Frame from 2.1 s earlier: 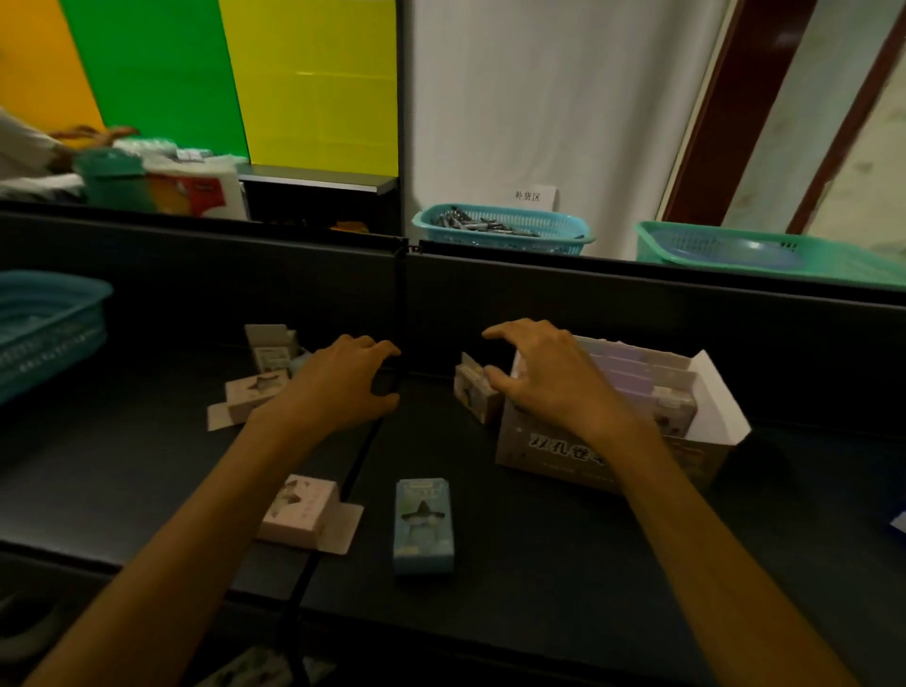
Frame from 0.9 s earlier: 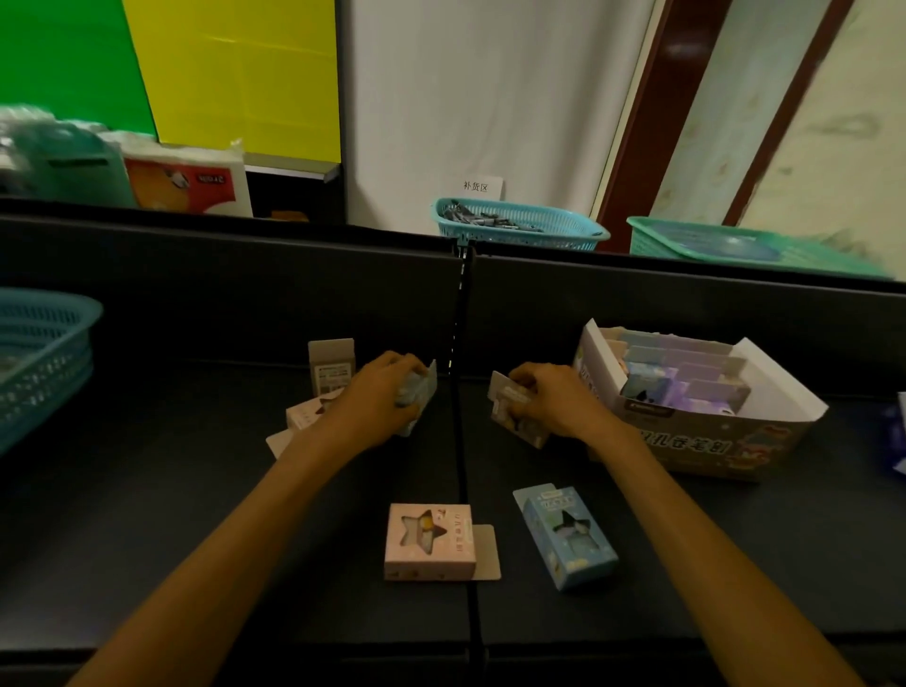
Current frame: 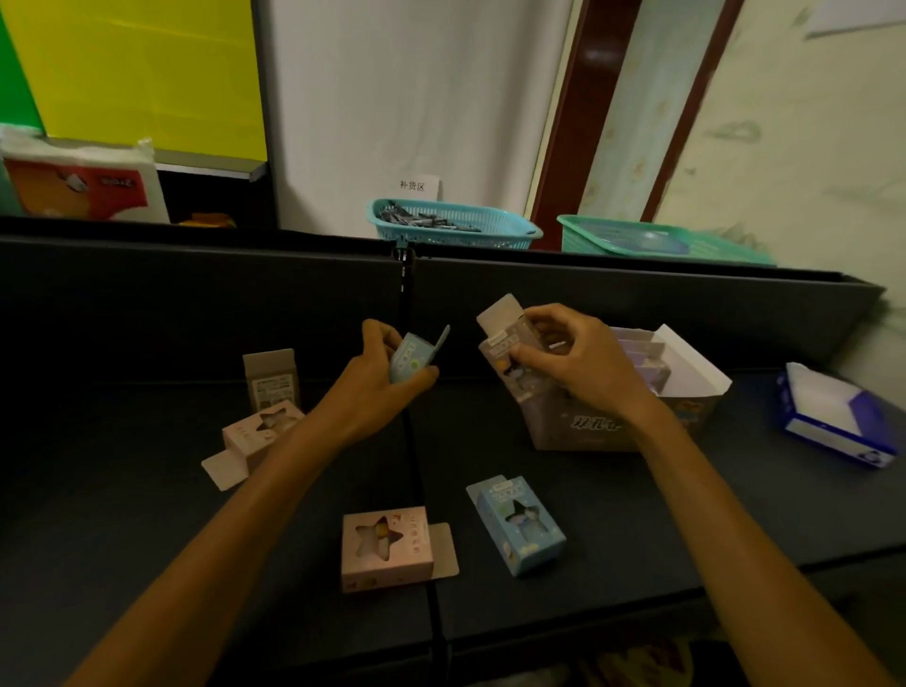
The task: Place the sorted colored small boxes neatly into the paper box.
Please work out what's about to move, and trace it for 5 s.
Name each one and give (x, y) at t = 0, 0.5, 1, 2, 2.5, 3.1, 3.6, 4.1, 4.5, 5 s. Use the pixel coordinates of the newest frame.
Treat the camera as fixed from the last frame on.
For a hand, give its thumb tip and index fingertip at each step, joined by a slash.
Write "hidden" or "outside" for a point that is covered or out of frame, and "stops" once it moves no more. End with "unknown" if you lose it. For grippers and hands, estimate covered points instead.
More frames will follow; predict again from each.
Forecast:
small blue box: (413, 358) (570, 306) (636, 312) (609, 326) (609, 343) (596, 361) (598, 374) (588, 376) stops
small beige box: (514, 353) (679, 327) (683, 333) (657, 376) (663, 376) stops
left hand: (431, 367)/(404, 334) (574, 317)/(558, 280) (654, 338)/(622, 290) (626, 345)/(601, 301) (613, 353)/(603, 318) (597, 371)/(593, 333) (601, 378)/(593, 348) (605, 374)/(596, 331) (562, 364)/(541, 308) (378, 410)/(359, 338)
right hand: (515, 349)/(518, 311) (678, 319)/(692, 289) (677, 342)/(681, 305) (663, 387)/(649, 352) (654, 380)/(639, 338) (656, 357)/(643, 328) (662, 356)/(648, 328) (663, 357)/(649, 329) (613, 353)/(599, 315) (470, 372)/(456, 324)

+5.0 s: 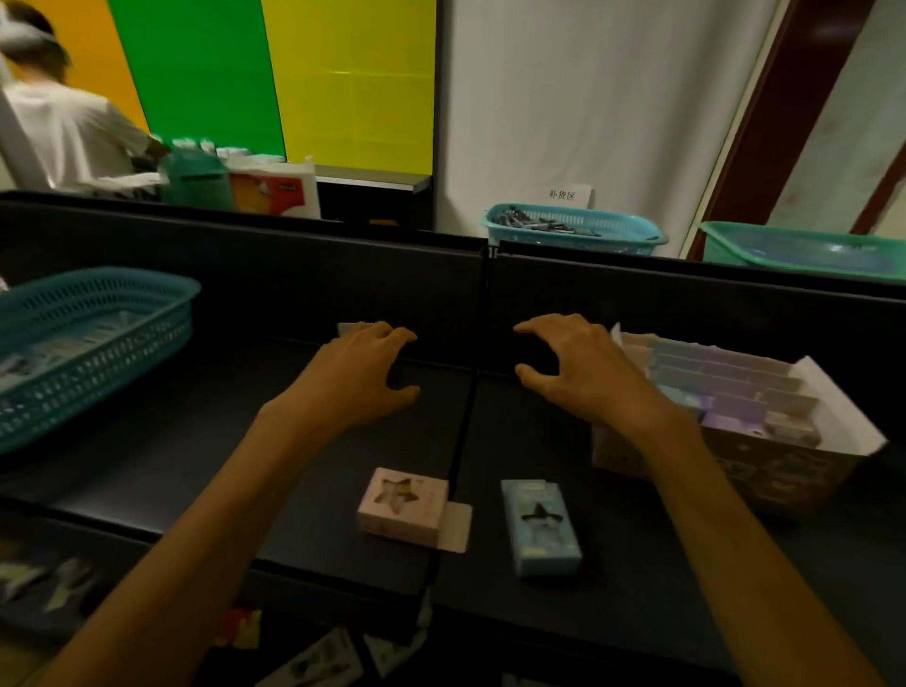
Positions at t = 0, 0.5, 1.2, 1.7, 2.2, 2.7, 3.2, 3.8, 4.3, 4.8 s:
pink box with star window: (363, 391) (347, 390) (339, 439) (348, 439) (346, 422) (340, 407) (426, 387) (685, 341) (681, 351) (672, 357)
pink box with star window: (405, 506) (405, 506) (403, 503) (411, 484) (386, 482) (383, 463) (536, 397) (781, 363) (755, 359) (745, 369)
left hand: (421, 383)/(419, 317) (335, 413)/(335, 360) (316, 450)/(346, 410) (338, 461)/(331, 404) (340, 431)/(340, 387) (333, 403)/(332, 355) (425, 378)/(426, 332) (678, 331)/(665, 274) (679, 343)/(679, 291) (680, 357)/(694, 310)
right hand: (515, 364)/(512, 316) (417, 411)/(427, 365) (406, 524)/(422, 458) (434, 508)/(441, 446) (399, 502)/(416, 448) (402, 473)/(406, 419) (563, 410)/(592, 343) (798, 365)/(819, 306) (764, 354)/(774, 303) (756, 364)/(760, 312)

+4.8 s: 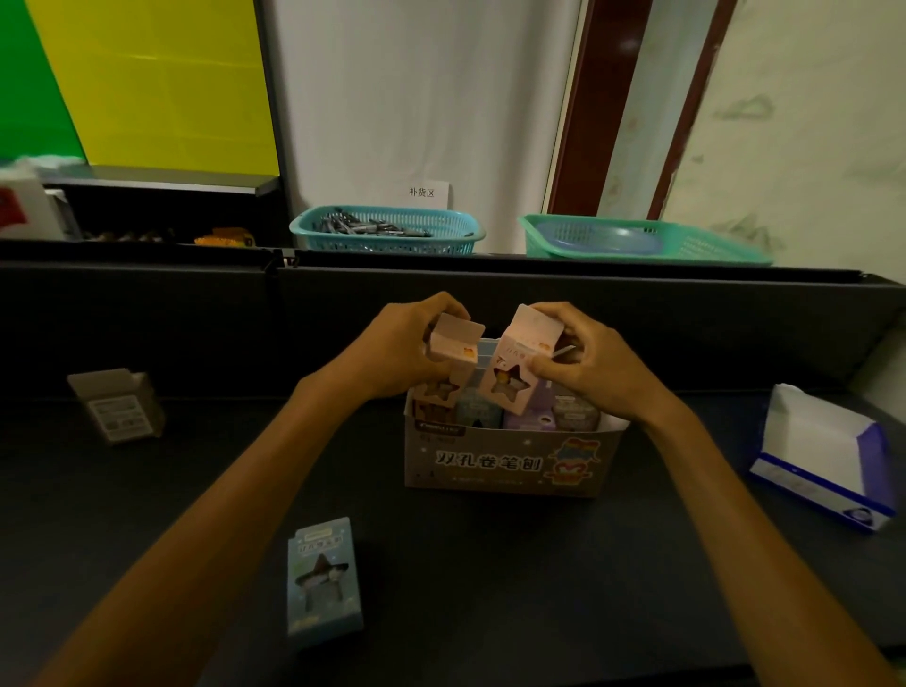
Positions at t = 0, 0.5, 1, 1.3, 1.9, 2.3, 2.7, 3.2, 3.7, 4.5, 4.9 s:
pink box with star window: (447, 365) (440, 388) (442, 392) (442, 396) (442, 399) (422, 384) hidden hidden hidden hidden hidden
pink box with star window: (517, 367) (512, 367) (507, 370) (506, 367) (505, 370) (454, 387) (437, 397) (435, 402) stops
left hand: (460, 363)/(469, 312) (436, 387)/(445, 342) (438, 398)/(446, 354) (436, 406)/(439, 368) (448, 397)/(455, 348) (387, 373)/(392, 329) (384, 397)/(383, 341) (379, 405)/(376, 349) (336, 444)/(330, 384) (115, 501)/(119, 428) (91, 483)/(81, 416)
right hand: (529, 359)/(527, 307) (522, 361)/(520, 311) (516, 365)/(514, 312) (513, 362)/(515, 309) (514, 366)/(516, 314) (460, 390)/(452, 342) (430, 412)/(425, 375) (433, 413)/(425, 385) (397, 394)/(393, 352) (244, 536)/(278, 475) (261, 551)/(292, 481)

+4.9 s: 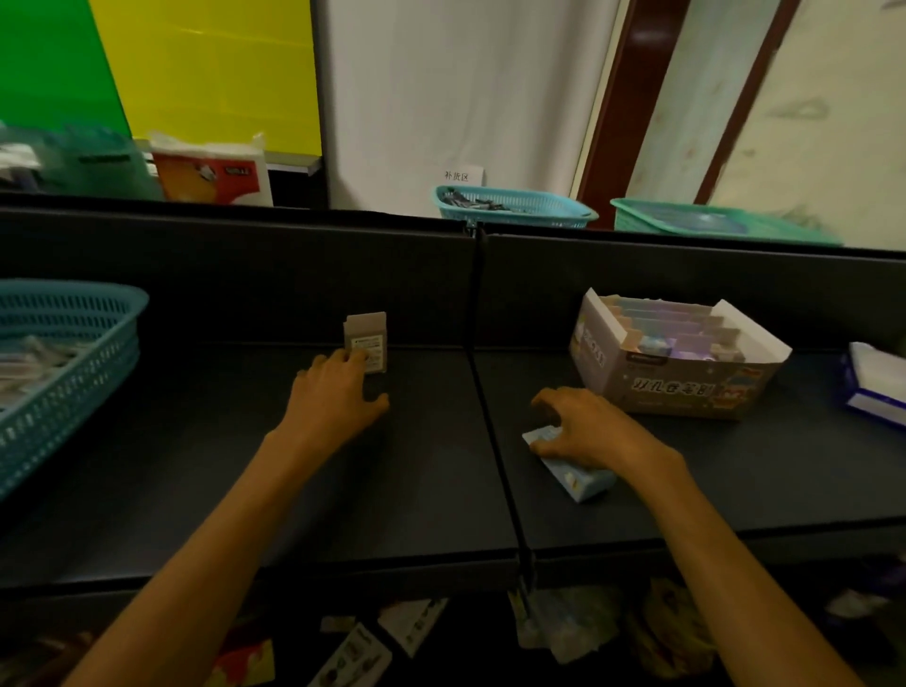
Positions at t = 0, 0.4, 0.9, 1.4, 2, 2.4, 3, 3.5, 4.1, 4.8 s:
small blue box: (573, 469) (527, 423) (520, 413) (553, 421) (697, 366) (754, 315) (697, 325) (674, 337) (662, 349) (674, 354)
small beige box: (367, 344) (368, 342) (381, 341) (436, 382) (572, 346) (662, 309) (656, 291) (654, 290) (652, 295) (727, 300)
left hand: (388, 397)/(363, 348) (398, 361)/(346, 320) (396, 361)/(376, 316) (447, 369)/(430, 333) (600, 363)/(593, 290) (678, 317)/(670, 261) (662, 292)/(660, 249) (660, 291)/(656, 247) (653, 298)/(648, 255) (725, 302)/(721, 263)
right hand: (530, 445)/(529, 399) (500, 415)/(505, 370) (498, 406)/(505, 375) (527, 407)/(542, 368) (690, 344)/(696, 309) (752, 306)/(762, 279) (695, 323)/(695, 294) (670, 348)/(660, 316) (663, 357)/(650, 334) (738, 340)/(732, 313)

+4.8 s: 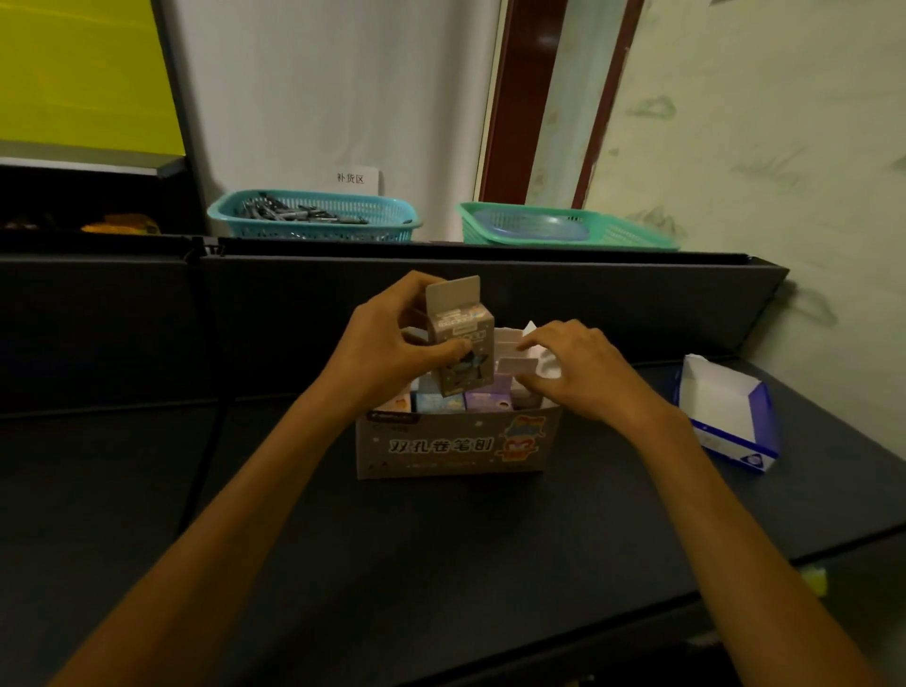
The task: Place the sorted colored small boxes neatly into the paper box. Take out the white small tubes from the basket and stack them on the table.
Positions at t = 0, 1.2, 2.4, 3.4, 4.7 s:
small beige box: (462, 340) (540, 358) (535, 386) (514, 390) hidden
left hand: (464, 342)/(457, 290) (528, 358)/(521, 311) (531, 393)/(536, 372) (441, 375)/(423, 316) unknown
right hand: (519, 378)/(517, 343) (557, 371)/(542, 346) (555, 370)/(540, 344) (496, 364)/(489, 322) outside

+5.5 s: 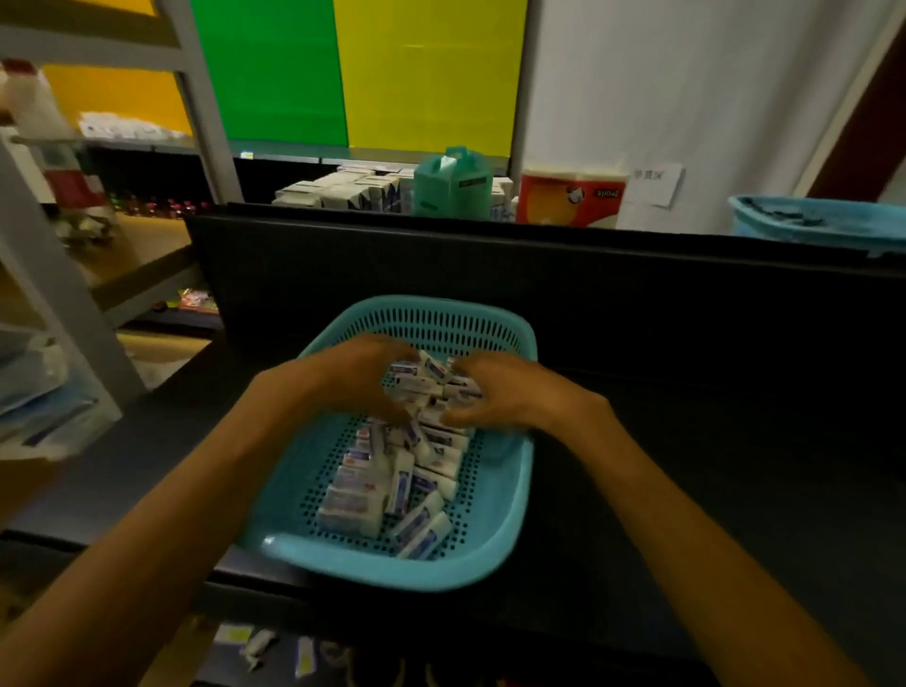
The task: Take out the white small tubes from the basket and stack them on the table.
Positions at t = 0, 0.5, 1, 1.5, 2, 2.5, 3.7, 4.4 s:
bunch of small white tubes: (411, 385) (411, 385) (413, 400) (414, 404) (411, 400) (411, 399) (396, 375) (396, 353)
bunch of small white tubes: (453, 399) (453, 399) (449, 415) (444, 421) (445, 420) (447, 418) (445, 421) (461, 371)
left hand: (414, 418)/(421, 353) (392, 442)/(434, 373) (400, 448)/(441, 363) (402, 446)/(432, 385) (398, 441)/(430, 389) (392, 444)/(434, 390) (387, 415)/(416, 361) (394, 402)/(414, 338)
right hand: (438, 417)/(448, 391) (427, 451)/(448, 372) (429, 460)/(452, 378) (422, 459)/(444, 386) (435, 454)/(443, 398) (441, 451)/(446, 407) (437, 451)/(445, 401) (441, 405)/(445, 354)

